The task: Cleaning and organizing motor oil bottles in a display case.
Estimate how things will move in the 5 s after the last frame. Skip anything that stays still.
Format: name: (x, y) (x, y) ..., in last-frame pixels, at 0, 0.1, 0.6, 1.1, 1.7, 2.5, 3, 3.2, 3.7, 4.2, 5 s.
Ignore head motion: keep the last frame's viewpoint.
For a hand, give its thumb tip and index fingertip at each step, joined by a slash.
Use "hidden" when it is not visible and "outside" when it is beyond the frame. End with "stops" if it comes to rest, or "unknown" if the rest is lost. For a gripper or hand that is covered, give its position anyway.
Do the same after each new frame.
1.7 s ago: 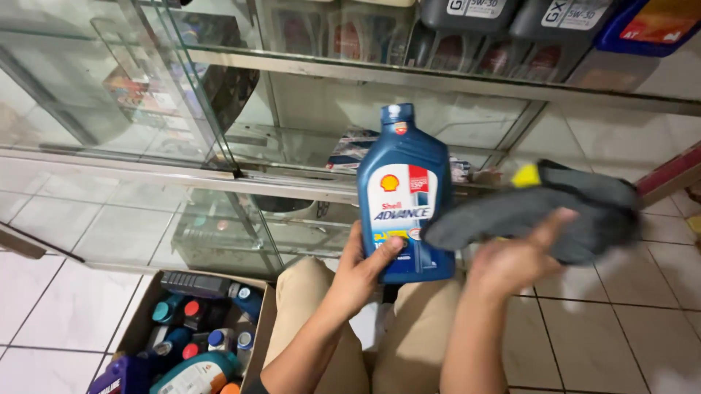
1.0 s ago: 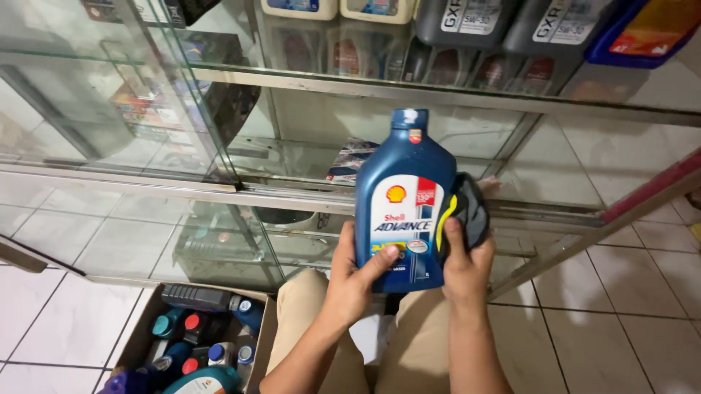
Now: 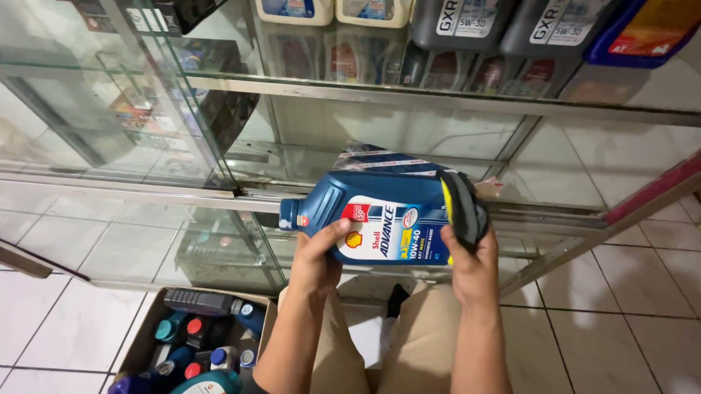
blue Shell Advance oil bottle: (378, 219) (380, 216) (380, 210) (374, 206) (381, 231) (376, 217) (374, 210) (364, 208) (393, 223) (399, 251) (408, 222)
gray and yellow cloth: (463, 210) (470, 213) (471, 222) (412, 224) (392, 223) (452, 233) (436, 248) (497, 227) (434, 255) (463, 211) (378, 246)
left hand: (346, 230)/(337, 197) (343, 226)/(338, 200) (345, 221)/(343, 202) (364, 243)/(337, 209) (379, 270)/(355, 216) (335, 265)/(312, 181) (392, 256)/(381, 223) (379, 257)/(363, 218) (401, 293)/(385, 220) (393, 314)/(383, 246) (392, 292)/(372, 243)
right hand: (435, 223)/(457, 201) (464, 217)/(461, 219) (475, 225)/(467, 212) (385, 255)/(387, 224) (372, 255)/(377, 218) (439, 254)/(435, 219) (426, 265)/(425, 238) (500, 245)/(514, 223) (430, 259)/(452, 230) (457, 212)/(456, 218) (357, 284)/(362, 263)

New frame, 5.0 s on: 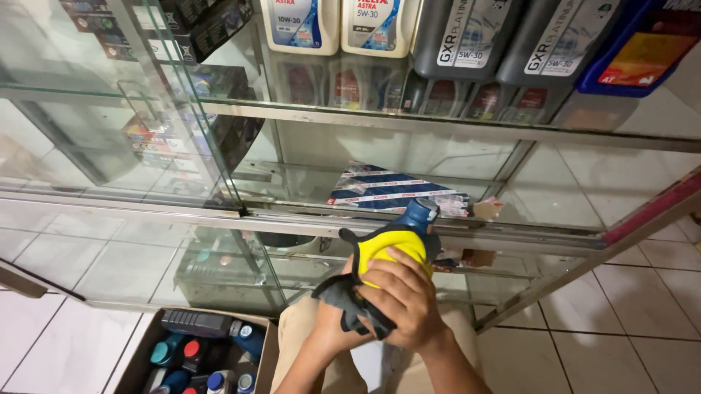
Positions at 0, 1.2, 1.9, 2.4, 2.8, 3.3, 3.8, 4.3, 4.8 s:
blue Shell Advance oil bottle: (403, 246) (379, 253) (407, 238) (366, 260) (361, 268) (381, 282) (393, 286) (378, 272) (363, 243)
gray and yellow cloth: (375, 271) (415, 256) (451, 296) (420, 321) (416, 315) (421, 285) (432, 249) (423, 241) (381, 325)
left hand: (389, 317)/(369, 268) (389, 304)/(368, 242) (386, 275)/(341, 221) (362, 287)/(363, 249) (331, 284)/(349, 263) (356, 318)/(382, 283) (399, 343)/(382, 239) (401, 316)/(353, 231) (386, 283)/(334, 217)
right hand: (355, 310)/(359, 288) (481, 267)/(488, 258) (436, 302)/(451, 277) (414, 345)/(423, 335) (412, 342)/(411, 300) (410, 298)/(423, 252) (427, 262)/(424, 241) (429, 248)/(420, 238) (358, 343)/(401, 304)

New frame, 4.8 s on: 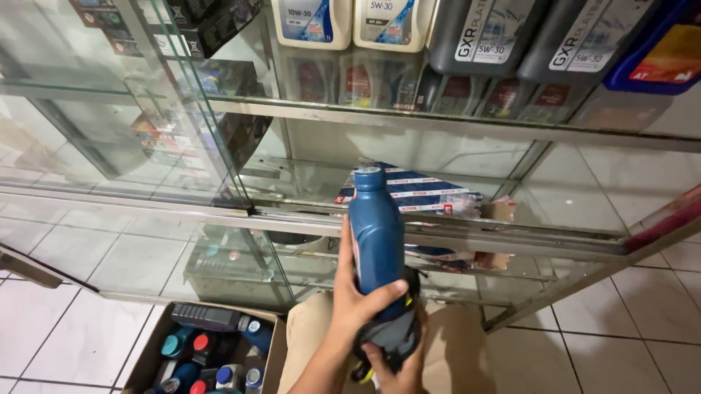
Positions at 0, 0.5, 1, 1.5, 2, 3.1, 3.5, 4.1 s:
blue Shell Advance oil bottle: (377, 246) (394, 263) (387, 273) (386, 267) (385, 261) (396, 279) (386, 261) (379, 293)
gray and yellow cloth: (392, 328) (442, 318) (414, 258) (398, 262) (428, 269) (483, 283) (421, 288) (444, 300)
left hand: (400, 289)/(347, 219) (399, 305)/(389, 260) (401, 324)/(384, 268) (391, 324)/(377, 262) (393, 303)/(371, 250) (358, 285)/(348, 243) (380, 291)/(349, 244) (364, 317)/(357, 242)
right hand: (368, 346)/(413, 308) (450, 316)/(429, 307) (418, 262)/(437, 230) (357, 287)/(361, 263) (426, 278)/(424, 265) (485, 291)/(469, 284) (398, 312)/(414, 281) (440, 311)/(441, 289)

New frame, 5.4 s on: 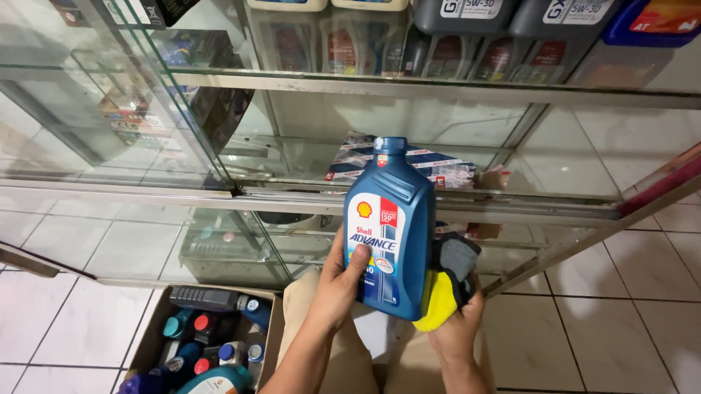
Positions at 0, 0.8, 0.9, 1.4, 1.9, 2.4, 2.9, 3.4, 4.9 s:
blue Shell Advance oil bottle: (388, 235) (417, 254) (415, 254) (388, 227) (384, 222) (374, 247) (383, 248) (372, 244) (370, 234)
gray and yellow cloth: (447, 281) (482, 245) (480, 242) (407, 286) (419, 292) (442, 286) (450, 284) (435, 283) (411, 294)
left hand: (365, 247)/(358, 219) (403, 279)/(380, 222) (399, 276)/(375, 220) (378, 260)/(341, 211) (376, 262)/(346, 216) (358, 269)/(339, 217) (383, 280)/(379, 248) (356, 250)/(351, 227) (361, 262)/(345, 230)
right hand: (432, 287)/(445, 268) (483, 248)/(472, 237) (479, 250)/(467, 244) (397, 292)/(410, 267) (410, 298)/(420, 278) (436, 296)/(439, 283) (447, 289)/(443, 282) (444, 292)/(438, 272) (400, 294)/(412, 262)

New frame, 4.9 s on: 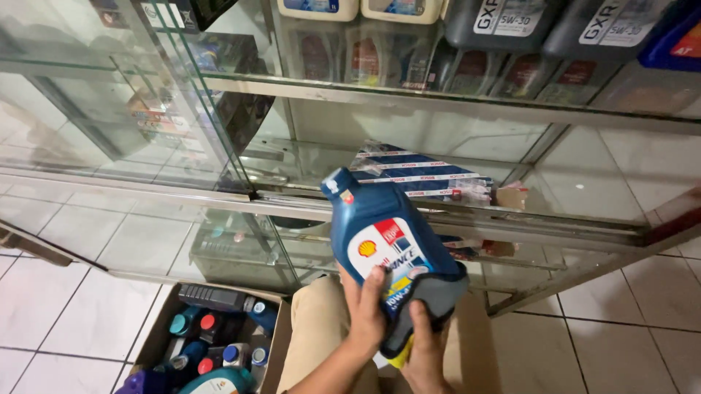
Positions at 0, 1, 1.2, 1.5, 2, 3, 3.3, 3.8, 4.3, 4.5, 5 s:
blue Shell Advance oil bottle: (389, 246) (399, 263) (393, 258) (389, 256) (381, 265) (385, 254) (368, 285) (378, 247) (412, 280) (413, 266) hidden
gray and yellow cloth: (425, 309) (474, 275) (455, 272) (425, 255) (451, 255) (451, 280) (440, 301) (428, 297) (458, 252) (463, 246) (411, 249)
left hand: (379, 274)/(363, 241) (359, 270)/(369, 258) (363, 277)/(364, 255) (366, 288)/(352, 241) (365, 301)/(332, 237) (357, 285)/(332, 223) (366, 292)/(360, 232) (394, 292)/(371, 247) (414, 326)/(390, 272) (407, 314)/(382, 266) (398, 304)/(380, 262)
right hand: (415, 308)/(427, 277) (462, 301)/(484, 259) (432, 294)/(444, 254) (388, 291)/(387, 236) (447, 262)/(449, 255) (455, 265)/(447, 256) (404, 327)/(416, 245) (429, 278)/(450, 244) (445, 244)/(490, 195) (454, 247)/(488, 230) (386, 303)/(377, 245)

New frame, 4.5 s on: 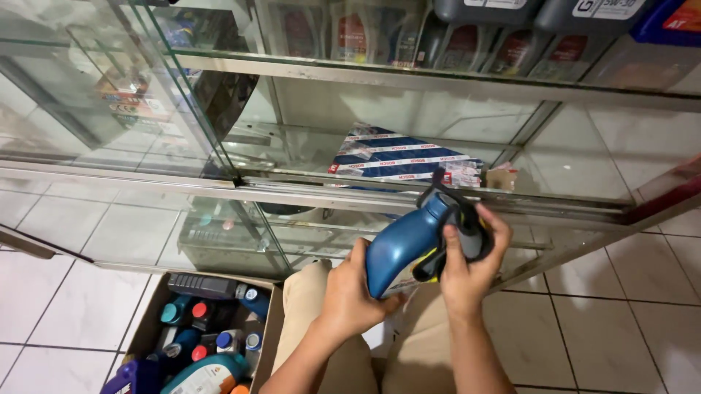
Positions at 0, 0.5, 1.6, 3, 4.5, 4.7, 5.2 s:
blue Shell Advance oil bottle: (403, 250) hidden (389, 226) (345, 222) (425, 28) outside outside
gray and yellow cloth: (455, 228) (402, 233) (411, 261) (408, 289) (462, 221) stops
left hand: (398, 299)/(371, 251) (389, 290)/(369, 247) (381, 251)/(356, 222) (354, 263)/(353, 237) (394, 138)/(346, 62) (394, 47)/outside outside
right hand: (445, 229)/(479, 210) (376, 291)/(365, 230) (404, 271)/(425, 240) (386, 291)/(398, 269) (451, 159)/(472, 73) (451, 71)/(484, 3) (412, 12)/outside

